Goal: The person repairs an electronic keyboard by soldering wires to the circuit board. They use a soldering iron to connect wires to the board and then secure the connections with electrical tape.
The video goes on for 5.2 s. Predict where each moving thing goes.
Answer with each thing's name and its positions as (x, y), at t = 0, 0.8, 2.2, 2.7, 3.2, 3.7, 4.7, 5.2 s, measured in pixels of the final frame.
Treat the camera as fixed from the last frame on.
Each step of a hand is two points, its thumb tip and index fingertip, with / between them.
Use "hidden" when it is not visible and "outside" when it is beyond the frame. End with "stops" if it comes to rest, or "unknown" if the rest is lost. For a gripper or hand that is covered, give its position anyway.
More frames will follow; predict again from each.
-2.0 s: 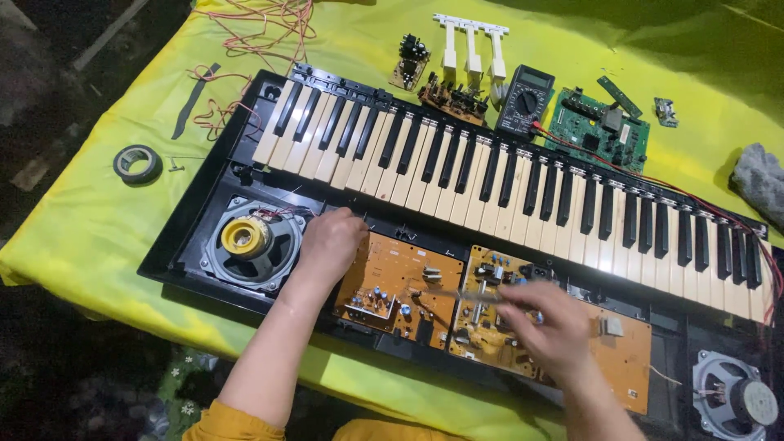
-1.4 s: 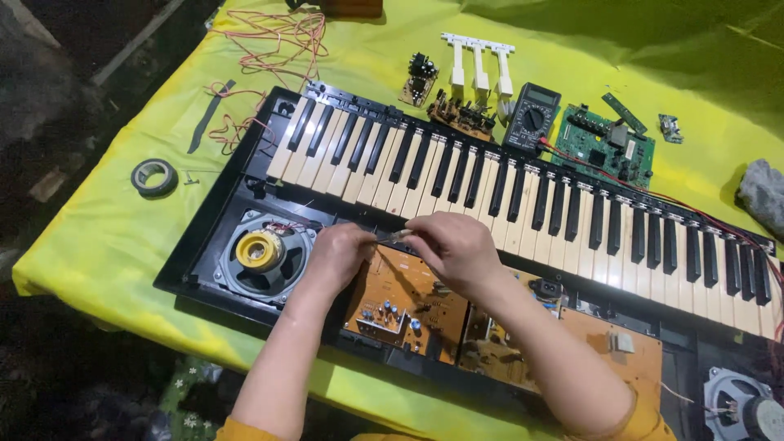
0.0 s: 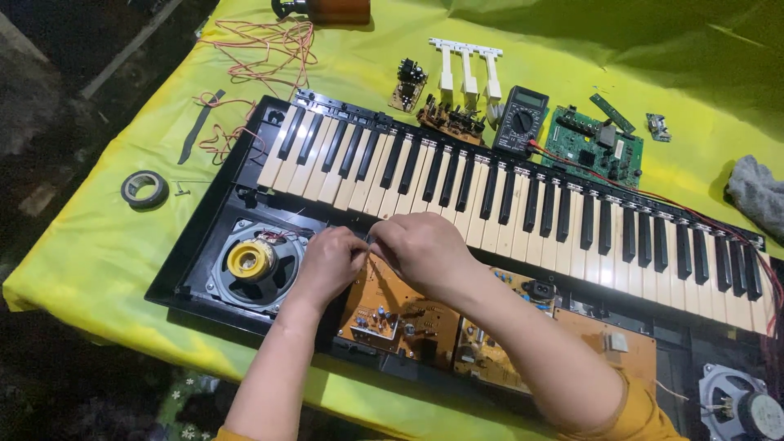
small screwdriver with clear handle and gold cap: (371, 245) hidden hidden hidden (372, 230) (395, 234) (382, 311) (428, 292)
left hand: (362, 254)/(366, 252) (371, 253)/(374, 238) (376, 253)/(380, 247) (382, 251)/(377, 197) (336, 269)/(321, 235) (311, 281)/(309, 270) stops
right hand: (374, 243)/(379, 234) (366, 239)/(391, 238) (377, 242)/(372, 233) (376, 225)/(382, 211) (366, 234)/(375, 224) (379, 236)/(381, 226) (383, 315)/(381, 301) (434, 296)/(433, 282)

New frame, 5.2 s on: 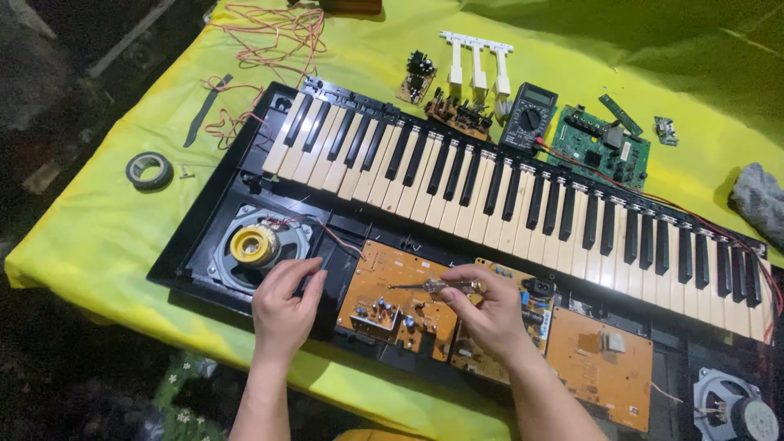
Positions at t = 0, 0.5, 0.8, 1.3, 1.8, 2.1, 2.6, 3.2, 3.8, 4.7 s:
left hand: (322, 271)/(321, 259) (325, 274)/(321, 260) (333, 279)/(331, 262) (394, 289)/(390, 283) (395, 294)/(396, 289) (396, 294)/(398, 289) (402, 294)/(398, 292) (400, 293)/(405, 287) (403, 291)/(400, 300) (398, 294)/(398, 292)

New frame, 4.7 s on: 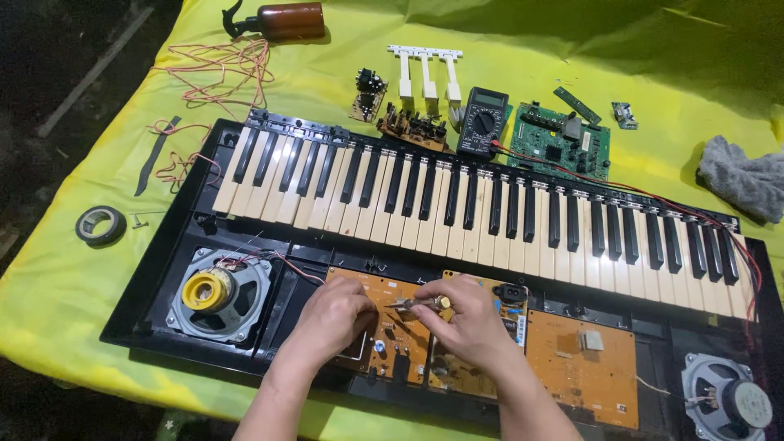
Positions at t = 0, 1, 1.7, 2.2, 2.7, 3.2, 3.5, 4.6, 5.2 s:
small screwdriver with clear handle and gold cap: (416, 303) (411, 302) (410, 302) (410, 304) (409, 306) (404, 301) (398, 298) (390, 293) (389, 309)
left hand: (371, 315)/(371, 313) (373, 308)/(368, 306) (372, 310)/(368, 306) (369, 285)/(370, 284) (371, 278)/(372, 277) (390, 312)/(391, 301) (390, 305)/(392, 303) (376, 307)/(394, 294) (396, 314)/(402, 300)
right hand: (417, 309)/(419, 298) (413, 309)/(415, 298) (413, 309)/(416, 298) (413, 306)/(411, 296) (406, 309)/(404, 300) (389, 306)/(401, 295) (383, 304)/(376, 283) (393, 297)/(388, 284) (380, 318)/(378, 297)

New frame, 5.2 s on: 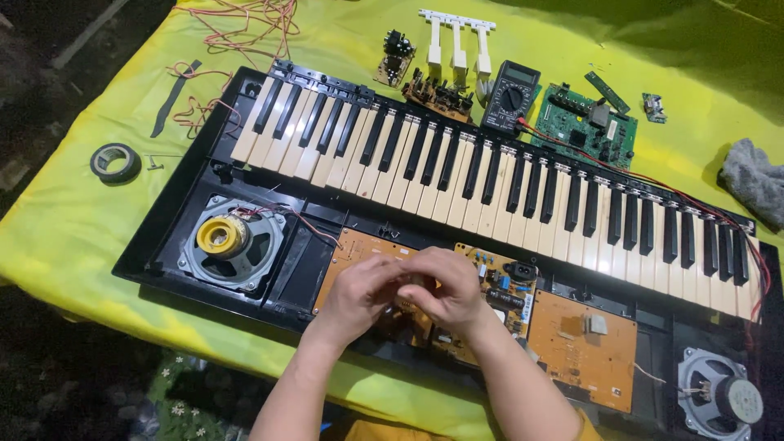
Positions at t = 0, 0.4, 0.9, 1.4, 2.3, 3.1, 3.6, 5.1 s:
small screwdriver with clear handle and gold cap: (402, 279) (399, 274) (396, 284) (412, 264) (411, 263) (409, 270) (342, 222) hidden
left hand: (407, 285)/(414, 273) (394, 282)/(409, 258) (396, 282)/(405, 267) (313, 248)/(307, 232) (312, 250)/(306, 242) (320, 275)/(321, 273) (327, 231)/(334, 214) (348, 226)/(346, 233)
right hand: (394, 286)/(394, 265) (407, 274)/(401, 259) (397, 287)/(390, 271) (406, 255)/(419, 250) (398, 259)/(412, 246) (389, 267)/(400, 265) (354, 222)/(353, 212) (330, 213)/(342, 212)

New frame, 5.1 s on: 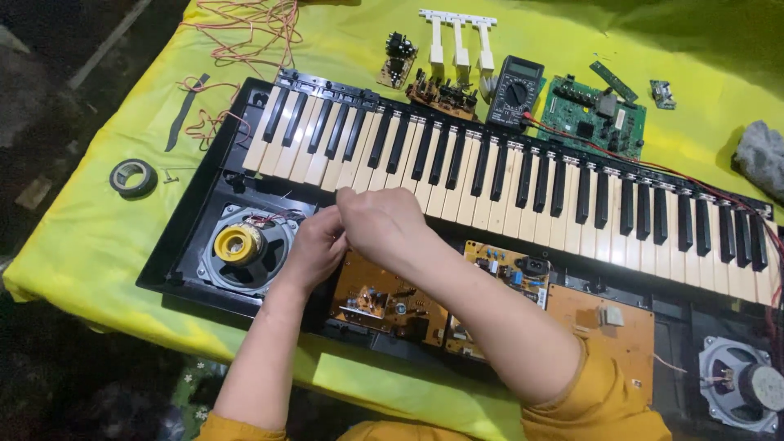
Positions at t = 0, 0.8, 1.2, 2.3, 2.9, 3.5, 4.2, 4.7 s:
right hand: (342, 215)/(354, 213) (342, 206)/(345, 203) (342, 223)/(339, 210) (335, 220)/(322, 224) (345, 217)/(349, 214) (347, 217)/(350, 214) (343, 230)/(349, 221) (348, 225)/(344, 224)

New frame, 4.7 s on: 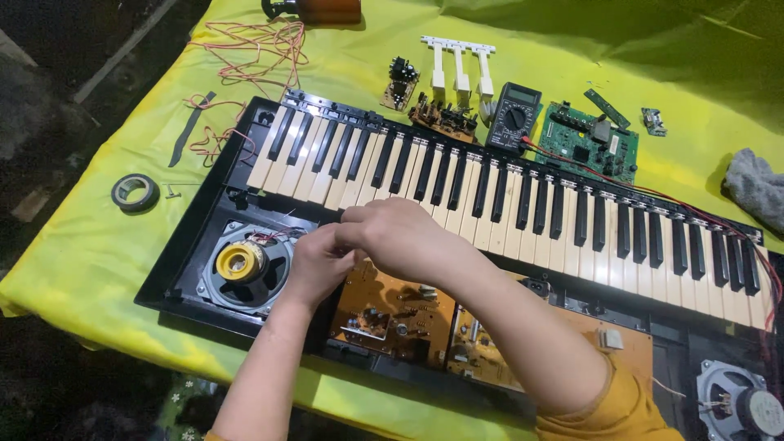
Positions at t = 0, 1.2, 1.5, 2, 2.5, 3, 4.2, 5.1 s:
right hand: (349, 243)/(345, 242) (358, 238)/(364, 234) (348, 239)/(372, 230) (350, 240)/(371, 230) (361, 222)/(371, 224) (356, 236)/(369, 229) (350, 238)/(364, 233) (351, 235)/(363, 225)

